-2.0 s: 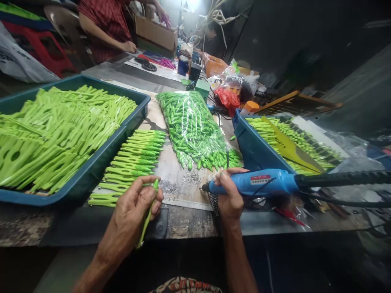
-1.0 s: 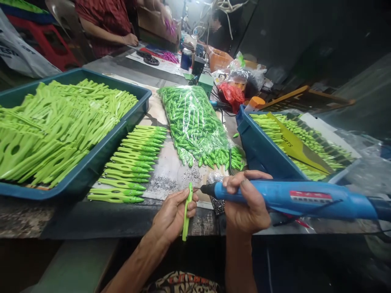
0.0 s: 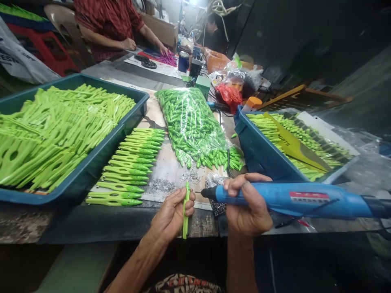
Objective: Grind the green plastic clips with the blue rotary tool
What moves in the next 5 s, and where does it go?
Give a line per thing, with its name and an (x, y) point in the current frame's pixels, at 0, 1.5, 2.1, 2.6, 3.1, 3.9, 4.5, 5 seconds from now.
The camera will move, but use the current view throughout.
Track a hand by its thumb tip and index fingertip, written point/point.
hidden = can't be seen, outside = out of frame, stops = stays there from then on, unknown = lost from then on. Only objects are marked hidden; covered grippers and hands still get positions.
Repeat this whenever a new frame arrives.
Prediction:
blue rotary tool: (290, 199) (280, 192) (279, 193) (275, 194) (273, 198) (283, 211) (254, 240) (240, 251)
green plastic clip: (186, 211) (185, 209) (180, 206) (181, 198) (186, 190) (171, 208) (145, 273) (145, 276)
left hand: (189, 190)/(190, 192) (189, 191)/(192, 196) (187, 191)/(187, 195) (188, 184)/(185, 189) (195, 182)/(192, 185) (180, 193)/(179, 197) (156, 249)/(156, 254) (156, 249)/(158, 250)
right hand: (244, 185)/(253, 177) (237, 182)/(247, 174) (235, 181)/(245, 174) (230, 182)/(240, 175) (229, 185)/(239, 177) (243, 198)/(252, 185) (207, 225)/(216, 207) (194, 240)/(202, 218)

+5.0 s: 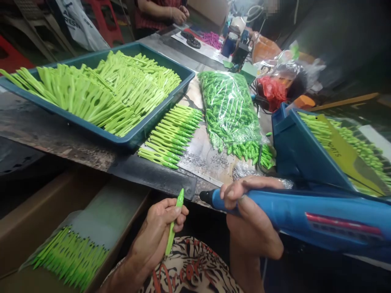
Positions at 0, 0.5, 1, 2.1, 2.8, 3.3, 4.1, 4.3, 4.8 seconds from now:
blue rotary tool: (299, 215) (291, 214) (303, 212) (277, 207) (268, 201) (263, 201) (261, 202) (271, 205) (289, 209)
green plastic clip: (174, 221) (175, 217) (178, 217) (179, 216) (179, 215) stops
left hand: (185, 206)/(185, 207) (187, 203)/(185, 205) (188, 202)/(186, 206) (187, 201)/(184, 205) (189, 200)/(185, 206) (191, 200)/(185, 206) (191, 201)/(185, 206) (190, 200)/(185, 205) (184, 201)/(184, 205)
right hand: (244, 199)/(254, 185) (244, 200)/(252, 185) (258, 203)/(264, 185) (233, 197)/(239, 182) (227, 196)/(235, 179) (225, 202)/(229, 182) (206, 202)/(216, 184) (218, 204)/(227, 185) (244, 200)/(251, 184)

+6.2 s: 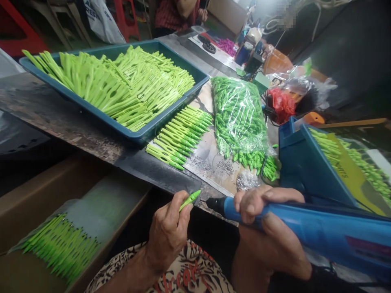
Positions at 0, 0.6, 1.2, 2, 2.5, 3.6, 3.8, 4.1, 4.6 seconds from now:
blue rotary tool: (315, 227) (282, 195) (227, 187) (220, 190) (217, 193) (255, 195) (261, 196) (319, 209) (298, 194)
green plastic clip: (181, 208) (186, 215) (188, 212) (187, 212) (188, 213) (182, 216) (180, 218) (175, 219) (178, 217)
left hand: (188, 207)/(191, 198) (195, 198)/(195, 199) (191, 197)/(192, 200) (192, 197)/(188, 195) (193, 198)/(187, 199) (188, 199)/(186, 208) (187, 200)/(185, 208) (187, 203)/(182, 203) (189, 201)/(186, 207)
right hand: (271, 219)/(279, 199) (234, 199)/(241, 189) (199, 194)/(207, 193) (199, 194)/(203, 195) (199, 198)/(207, 203) unknown

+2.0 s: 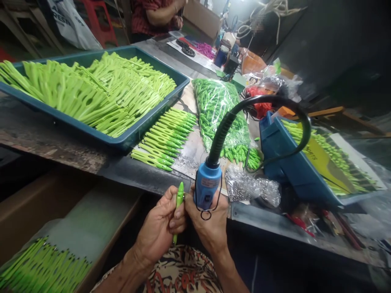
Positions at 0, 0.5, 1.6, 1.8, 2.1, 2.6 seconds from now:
blue rotary tool: (207, 186) (204, 188) (237, 185) (242, 185) (283, 187) (264, 176)
green plastic clip: (178, 212) (179, 212) (173, 216) (171, 219) (167, 221) (170, 218)
left hand: (181, 197)/(178, 195) (182, 197)/(177, 200) (178, 199)/(177, 208) (177, 200)/(176, 208) (178, 203)/(174, 204) (179, 201)/(177, 208)
right hand: (188, 192)/(192, 193) (189, 196)/(197, 200) unknown

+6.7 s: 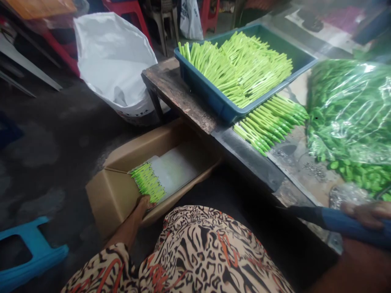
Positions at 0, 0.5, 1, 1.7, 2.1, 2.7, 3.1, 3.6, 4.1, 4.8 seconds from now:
green plastic clip: hidden hidden hidden hidden hidden hidden (279, 163) (296, 188) (300, 186) (301, 188)

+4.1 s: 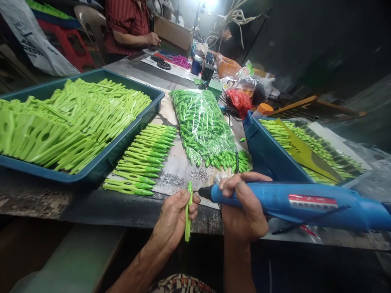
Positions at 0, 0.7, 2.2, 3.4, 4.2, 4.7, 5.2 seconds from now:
blue rotary tool: (293, 202) (309, 209) (300, 205) (308, 215) (310, 216) (306, 217) (304, 217)
green plastic clip: (188, 212) (188, 214) (187, 214) (176, 215) (179, 215) stops
left hand: (195, 192)/(193, 197) (194, 194)/(193, 199) (190, 195)/(193, 202) (176, 198)/(184, 200) (182, 198)/(185, 201) (190, 203)/(190, 205) (191, 207)/(189, 209)
right hand: (238, 183)/(248, 177) (254, 187)/(263, 180) (246, 186)/(256, 179) (256, 193)/(264, 185) (263, 196)/(272, 188) (263, 199)/(270, 191) (260, 200)/(270, 191)

